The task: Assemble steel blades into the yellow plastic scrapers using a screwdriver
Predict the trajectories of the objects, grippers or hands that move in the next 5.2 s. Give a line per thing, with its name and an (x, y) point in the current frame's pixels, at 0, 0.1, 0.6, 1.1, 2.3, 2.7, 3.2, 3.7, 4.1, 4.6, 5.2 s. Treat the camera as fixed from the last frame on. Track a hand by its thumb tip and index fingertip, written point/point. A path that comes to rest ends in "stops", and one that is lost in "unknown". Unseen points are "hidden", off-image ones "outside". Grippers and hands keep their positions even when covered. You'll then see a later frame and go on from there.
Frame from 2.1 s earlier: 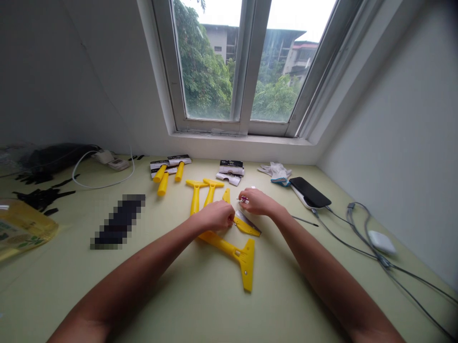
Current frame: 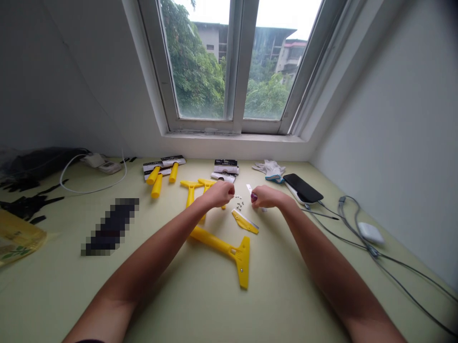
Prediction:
purple-handled screwdriver: (303, 209) (304, 209) (290, 206) (252, 186) (258, 197) (258, 199) (261, 192) (261, 195) (263, 194) (264, 188) (260, 189)
yellow plastic scraper: (225, 248) (225, 248) (225, 248) (225, 248) (212, 245) (212, 246) (212, 247) (213, 247) (213, 246) (213, 249) (213, 251)
small steel screw: (242, 272) (242, 272) (242, 272) (242, 272) (235, 215) (234, 219) (233, 213) (233, 216) (235, 214) (239, 205) (243, 206)
left hand: (232, 195)/(233, 198) (232, 194)/(234, 196) (232, 195)/(235, 195) (232, 200)/(235, 201) (232, 227)/(227, 228) (233, 227)/(227, 228) (231, 225)/(226, 228) (230, 225)/(226, 229) (231, 226)/(226, 228) (232, 227)/(226, 227) (236, 232)/(232, 231)
right hand: (256, 206)/(256, 204) (255, 206)/(254, 205) (246, 197)/(244, 199) (249, 191)/(246, 192) (283, 156)/(292, 171) (282, 157)/(291, 173) (288, 150)/(294, 167) (285, 152)/(294, 169) (291, 150)/(298, 168) (286, 150)/(294, 165) (269, 157)/(275, 168)

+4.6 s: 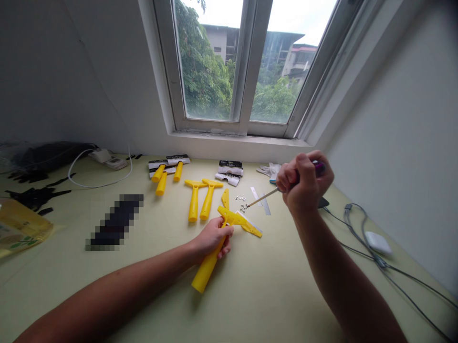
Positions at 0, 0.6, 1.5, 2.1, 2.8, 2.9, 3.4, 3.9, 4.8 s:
purple-handled screwdriver: (273, 191) (267, 192) (266, 192) (267, 193) (269, 193) (271, 191) (275, 190) (286, 187) (274, 184)
yellow plastic scraper: (215, 251) (215, 252) (218, 261) (222, 248) stops
left hand: (237, 229)/(230, 229) (240, 234)/(236, 233) (243, 248)/(231, 248) (245, 207)/(247, 207) (247, 207)/(248, 207) (248, 207)/(248, 206) (247, 206)/(249, 205) (251, 204)/(254, 204) (261, 244)/(266, 238)
right hand: (298, 154)/(305, 169) (278, 160)/(284, 172) (279, 161)/(284, 174) (278, 162)/(283, 174) (281, 161)/(285, 174) (285, 160)/(288, 173) (289, 158)/(293, 171) (307, 151)/(313, 166) (260, 191)/(266, 192)

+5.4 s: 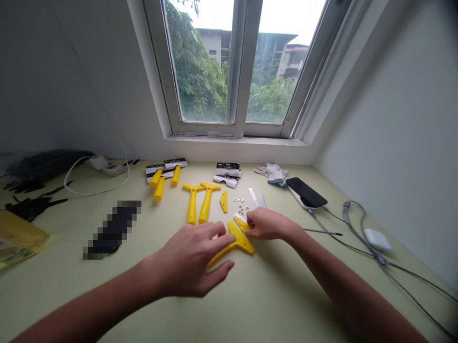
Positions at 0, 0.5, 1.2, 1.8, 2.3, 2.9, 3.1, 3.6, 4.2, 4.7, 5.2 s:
purple-handled screwdriver: (306, 230) (250, 210) (256, 187) (252, 189) (250, 198) (294, 218) (294, 221) (296, 220) (299, 219) (264, 189) (294, 173)
yellow plastic scraper: (223, 251) (223, 251) (223, 251) (223, 251) (223, 251) (198, 222) (190, 201) (193, 206) (189, 205) stops
yellow clamp plate: (242, 224) (241, 216) (224, 202) stops
steel blade: (249, 226) (249, 226) (249, 226) (249, 226) (249, 226) (247, 225) (248, 226) (249, 227) (253, 231) (251, 207) (260, 205)
left hand: (226, 270)/(238, 250) (223, 230)/(229, 217) (226, 201)/(229, 196) (225, 206)/(226, 203) (229, 201)/(227, 198) (204, 225)/(198, 224) (196, 198)/(190, 196) (201, 191)/(193, 193) (243, 224)/(243, 222) (239, 213)/(240, 215) (259, 192)/(265, 191)
right hand: (247, 233)/(251, 230) (249, 216)/(249, 219) (251, 190)/(248, 189) (251, 193)/(246, 194) (249, 204)/(248, 205) (247, 229)/(250, 223) (248, 229)/(251, 222) (249, 231)/(253, 223) (251, 232)/(255, 227) (256, 197)/(261, 199) (277, 172)/(281, 177)

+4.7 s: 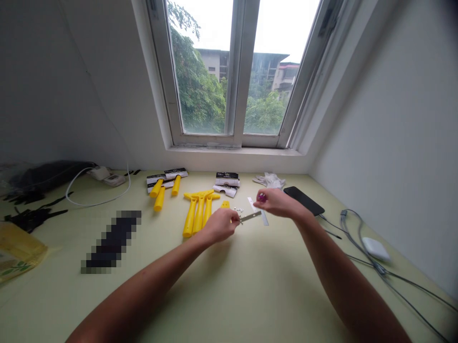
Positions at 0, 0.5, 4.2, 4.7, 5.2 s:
purple-handled screwdriver: (263, 198) (290, 182) (282, 210) (243, 220) (259, 193)
steel blade: (250, 216) (260, 214) hidden hidden hidden
yellow plastic scraper: (176, 185) (176, 185) hidden hidden (208, 216)
black and white cardboard sleeve: (176, 173) (176, 173) (176, 173) (196, 181) (226, 193)
left hand: (239, 222)/(241, 225) (259, 201)/(264, 200) (180, 180)/(181, 179) unknown
right hand: (255, 206)/(260, 208) (274, 182)/(278, 186) (262, 215)/(264, 211) (233, 226)/(241, 227) (245, 193)/(245, 190)

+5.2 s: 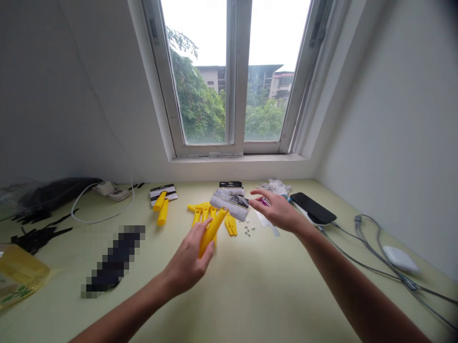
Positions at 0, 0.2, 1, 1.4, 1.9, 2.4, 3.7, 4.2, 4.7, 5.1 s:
purple-handled screwdriver: (265, 202) (267, 208) (282, 242) (284, 245) (283, 246) (295, 230) (261, 227) (263, 223) (299, 202) (296, 217)
yellow plastic scraper: (213, 229) (230, 255) (224, 286) (224, 287) (223, 284) (247, 243) (264, 283) (266, 279) stops
black and white cardboard sleeve: (230, 203) (252, 230) (242, 253) (241, 254) (239, 261) (245, 274) (223, 274) (223, 256) (226, 251) (224, 245)
left hand: (212, 241)/(213, 221) (228, 273)/(229, 247) (231, 248)/(237, 263) (230, 248)/(233, 258) (231, 251)/(234, 253) (239, 263)/(240, 260) (232, 267)/(234, 260) (240, 295)/(244, 288) (238, 290)/(248, 285) (257, 288)/(250, 272)
right hand: (250, 202)/(250, 199) (252, 214)/(253, 218) (242, 233)/(243, 233) (243, 238)/(243, 236) (239, 236)/(240, 232) (259, 216)/(255, 210) (257, 243)/(251, 235) (257, 235)/(252, 227) (274, 192)/(277, 193) (290, 186)/(292, 187)

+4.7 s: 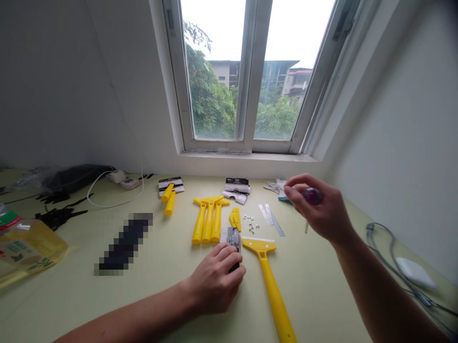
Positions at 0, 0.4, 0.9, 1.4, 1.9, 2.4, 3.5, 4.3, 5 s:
purple-handled screwdriver: (311, 202) (307, 216) (312, 214) (313, 211) (313, 208) (308, 215) (280, 215) (275, 218) (273, 221)
yellow plastic scraper: (270, 281) (270, 281) (270, 281) (270, 281) (270, 281) (268, 272) (222, 266) stops
black and white cardboard sleeve: (232, 244) (231, 238) (233, 284) (232, 208) (213, 185) stops
left hand: (241, 283)/(251, 279) (260, 283)/(253, 267) (226, 280)/(249, 262) (223, 203)/(223, 198) (207, 175)/(204, 172) (295, 308)/(275, 295) (246, 246)/(239, 247) (245, 248)/(239, 251) (244, 249)/(239, 251)
right hand: (285, 190)/(287, 192) (303, 184)/(304, 186) (309, 180)/(310, 182) (309, 178)/(311, 179) (315, 179)/(317, 179) (316, 183)/(317, 185) (296, 178)/(299, 181) (289, 182)/(292, 186) (286, 185)/(288, 189)

